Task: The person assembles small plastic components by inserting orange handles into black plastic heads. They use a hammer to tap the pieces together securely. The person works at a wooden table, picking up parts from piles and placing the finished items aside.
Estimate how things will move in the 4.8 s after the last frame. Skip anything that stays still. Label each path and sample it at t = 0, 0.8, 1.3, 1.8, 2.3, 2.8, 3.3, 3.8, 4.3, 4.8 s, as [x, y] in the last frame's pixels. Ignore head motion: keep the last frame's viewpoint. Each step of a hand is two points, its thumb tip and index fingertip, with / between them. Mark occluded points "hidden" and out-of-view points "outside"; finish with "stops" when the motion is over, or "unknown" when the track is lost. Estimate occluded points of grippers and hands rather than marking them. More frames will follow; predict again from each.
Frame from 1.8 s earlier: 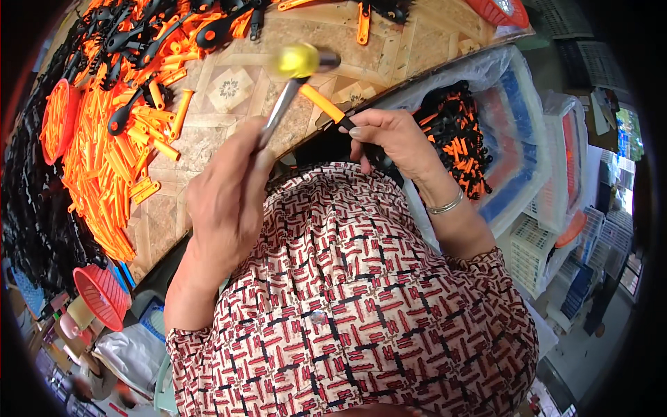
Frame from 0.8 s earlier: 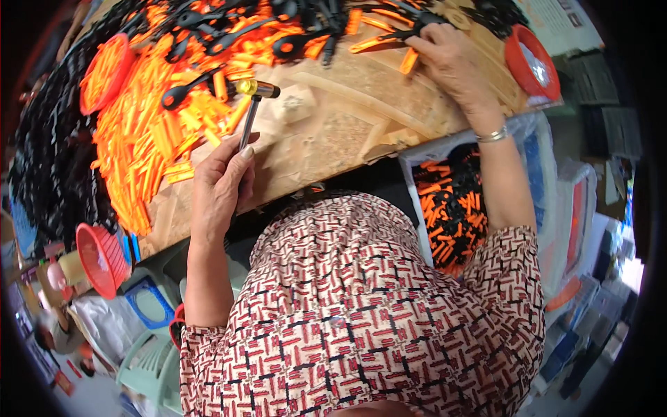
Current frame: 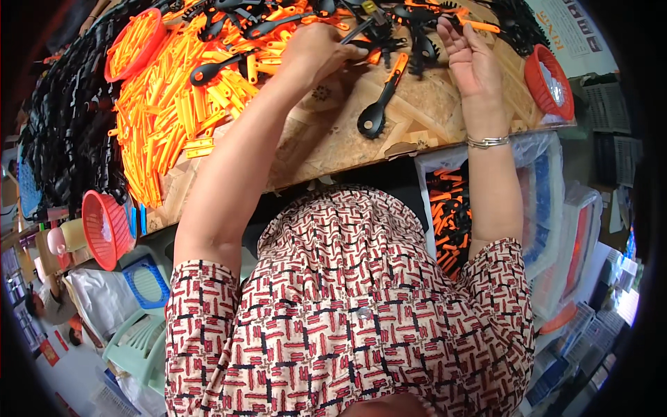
small mallet with yellow and black head: [349, 36] [212, 104] [223, 84] [238, 71] [328, 86] [364, 131] [374, 128] [385, 127] [359, 142] [369, 132]
black pasta server with orange handle: hidden [381, 78] [371, 79] [404, 102] [393, 167] stops
orange handle piece: hidden hidden hidden [338, 96] [338, 96] [380, 151] [384, 153] [387, 151] [384, 145] [379, 137]
left hand: [363, 52]/[341, 55] [229, 115]/[227, 107] [241, 93]/[237, 82] [257, 81]/[259, 72] [330, 97]/[323, 86] [371, 149]/[372, 139] [377, 145]/[376, 134] [382, 138]/[385, 121] [338, 164]/[356, 139] [330, 163]/[376, 138]
right hand: [469, 27]/[457, 16] [377, 84]/[375, 70] [360, 60]/[352, 60] [403, 104]/[392, 95] [395, 169]/[392, 152] [397, 164]/[395, 157] [396, 162]/[393, 155] [396, 156]/[394, 156] [395, 159]/[398, 149] [395, 156]/[403, 145]

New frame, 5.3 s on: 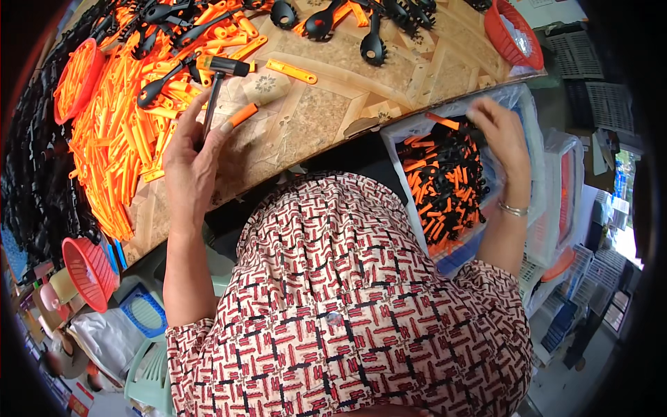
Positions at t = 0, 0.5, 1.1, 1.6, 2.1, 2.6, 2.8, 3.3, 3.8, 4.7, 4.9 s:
small mallet with yellow and black head: [210, 111] [301, 74] [268, 68] [311, 87] [317, 91] [255, 99] [280, 148] [300, 133] [248, 122] [233, 102] [258, 41]
black pasta server with orange handle: [374, 33] [380, 40] [352, 120] [360, 136] [358, 137] [339, 149] [336, 148] [332, 153] [368, 148] hidden hidden
black pasta server head: hidden hidden hidden hidden hidden hidden hidden hidden hidden [352, 31] [370, 36]
orange handle piece: [292, 72] [304, 75] [287, 86] [338, 111] [338, 116] [319, 122] [320, 120] [321, 122] [351, 127] hidden hidden
left hand: [226, 124]/[211, 95] [304, 81]/[299, 68] [286, 75]/[285, 59] [332, 99]/[324, 96] [327, 103]/[318, 90] [277, 105]/[281, 83] [271, 164]/[276, 131] [268, 162]/[290, 122] [244, 146]/[242, 110] [249, 111]/[249, 103] [265, 50]/[264, 49]
right hand: [471, 112]/[473, 113] [376, 42]/[398, 47] [360, 137]/[359, 143] [362, 147]/[353, 152] [357, 140]/[356, 160] [335, 142]/[337, 172] [337, 144]/[337, 171] [338, 142]/[340, 166] [375, 147]/[378, 167] [337, 8]/[353, 12] [363, 23]/[373, 34]

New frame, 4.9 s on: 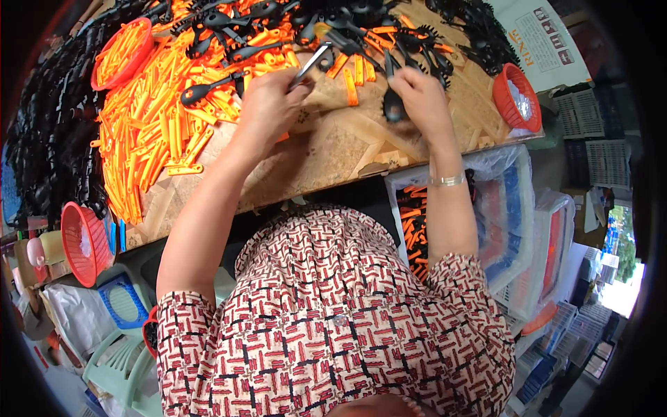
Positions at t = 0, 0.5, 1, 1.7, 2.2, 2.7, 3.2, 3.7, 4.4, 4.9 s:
small mallet with yellow and black head: [300, 76] [322, 77] [319, 53] [297, 108] [273, 91] [329, 102] [319, 83] [298, 135] [300, 173] [301, 183]
black pasta server head: [393, 92] [389, 173] [379, 169] [367, 183] [372, 145] [384, 159] [386, 154] [367, 144] [356, 149] [355, 156]
orange handle piece: hidden [331, 97] [339, 104] [339, 104] [339, 104] [342, 115] [339, 95] [335, 135] [350, 156] [344, 161]
orange handle piece: hidden hidden hidden [323, 128] [276, 131] [286, 121] stops
left hand: [305, 86]/[303, 85] [326, 95]/[323, 81] [320, 65]/[315, 57] [314, 121]/[307, 110] [278, 109]/[274, 85] [332, 112]/[348, 103] [315, 95]/[317, 84] [299, 138]/[318, 114] [304, 158]/[327, 140] [306, 167]/[328, 147]
right hand: [390, 79]/[396, 90] [390, 167]/[384, 175] [378, 162]/[370, 167] [365, 180]/[360, 186] [372, 143]/[362, 145] [387, 147]/[370, 155] [385, 146]/[375, 144] [362, 141]/[355, 143] [353, 154]/[350, 143] [352, 161]/[347, 150]

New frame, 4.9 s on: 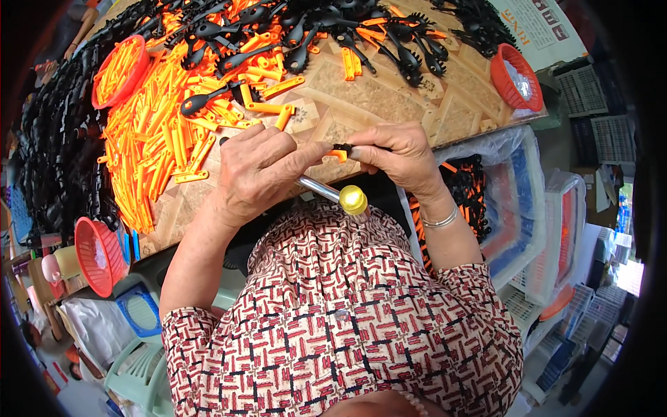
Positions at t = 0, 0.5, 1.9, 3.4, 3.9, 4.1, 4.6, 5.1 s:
small mallet with yellow and black head: [302, 180] [310, 161] [315, 180] [310, 179] [270, 117] [288, 114] [285, 137] [321, 135]
black pasta server head: [354, 149] [351, 153] [370, 165] [355, 161] [354, 162] [352, 163] [351, 163] [347, 164]
orange handle piece: [333, 154] [320, 150] [329, 157] [329, 148] [333, 148] [338, 149] [336, 148] [341, 156]
orange handle piece: [283, 118] [283, 118] [283, 118] [283, 118] [314, 117] [325, 118] [313, 143] [332, 147]
left hand: [306, 164]/[325, 142] [299, 159]/[317, 140] [317, 173]/[327, 152] [300, 167]/[327, 137] [279, 121]/[268, 110] [312, 126]/[303, 124] [308, 143]/[305, 125] [331, 142]/[328, 116]
right hand: [352, 154]/[346, 143] [348, 159]/[348, 149] [379, 173]/[359, 157] [370, 186]/[361, 158] [363, 174]/[359, 158] [362, 176]/[357, 159] [361, 177]/[357, 159] [357, 178]/[352, 161]

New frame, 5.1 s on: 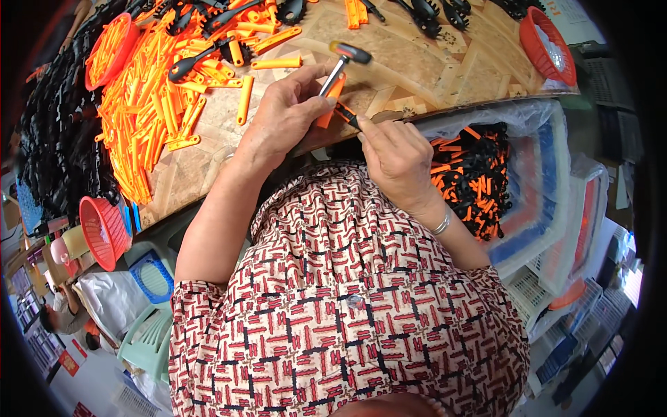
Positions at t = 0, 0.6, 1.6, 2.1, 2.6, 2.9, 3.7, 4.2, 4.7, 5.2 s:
small mallet with yellow and black head: [325, 89] [300, 82] [313, 92] [315, 78] [317, 75] [322, 75] [319, 103] [340, 125] [273, 88] [290, 107]
black pasta server head: [355, 122] [351, 123] [355, 122] [357, 121] [359, 120] [359, 123] [371, 119] [378, 133] [403, 134] hidden
orange handle piece: [331, 101] [321, 94] [327, 104] [329, 107] [331, 102] [332, 104] [348, 96] [355, 109] [377, 114] hidden
left hand: [336, 96]/[333, 68] [328, 87]/[318, 72] [326, 96]/[314, 85] [331, 92]/[321, 91] [330, 85]/[318, 83] [334, 87]/[318, 78] [316, 121]/[323, 86] [313, 145]/[342, 111] [276, 106]/[276, 79] [291, 118]/[288, 101]
right hand: [367, 138]/[362, 118] [364, 140]/[359, 117] [368, 140]/[348, 115] [364, 135]/[354, 109] [366, 130]/[363, 86] [363, 130]/[353, 96] [377, 132]/[375, 112] [383, 153]/[381, 130] [408, 149]/[407, 129] outside

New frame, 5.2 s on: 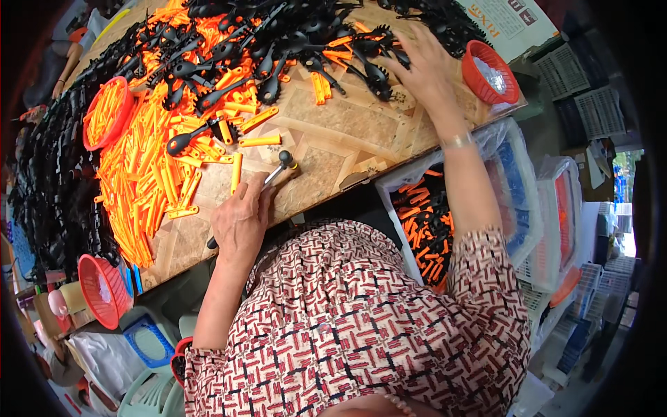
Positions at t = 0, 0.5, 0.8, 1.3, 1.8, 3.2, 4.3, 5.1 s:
small mallet with yellow and black head: [265, 182] [270, 183] [250, 160] [210, 129] [240, 148] [235, 130] [237, 143] [282, 155]
black pasta server with orange handle: [367, 76] [334, 117] [298, 142] [316, 123] [306, 128] [283, 174] [332, 107] [355, 135]
left hand: [267, 191]/[263, 177] [270, 191]/[265, 179] [254, 168]/[248, 155] [219, 134]/[217, 126] [243, 154]/[239, 147] [233, 137]/[236, 136] [242, 157]/[250, 135] [286, 159]/[279, 147]
right hand: [385, 62]/[397, 33] [317, 93]/[332, 56] [272, 125]/[263, 89] [317, 77]/[309, 54] [308, 136]/[313, 129] [292, 179]/[288, 168] [333, 116]/[335, 106] [359, 142]/[363, 138]

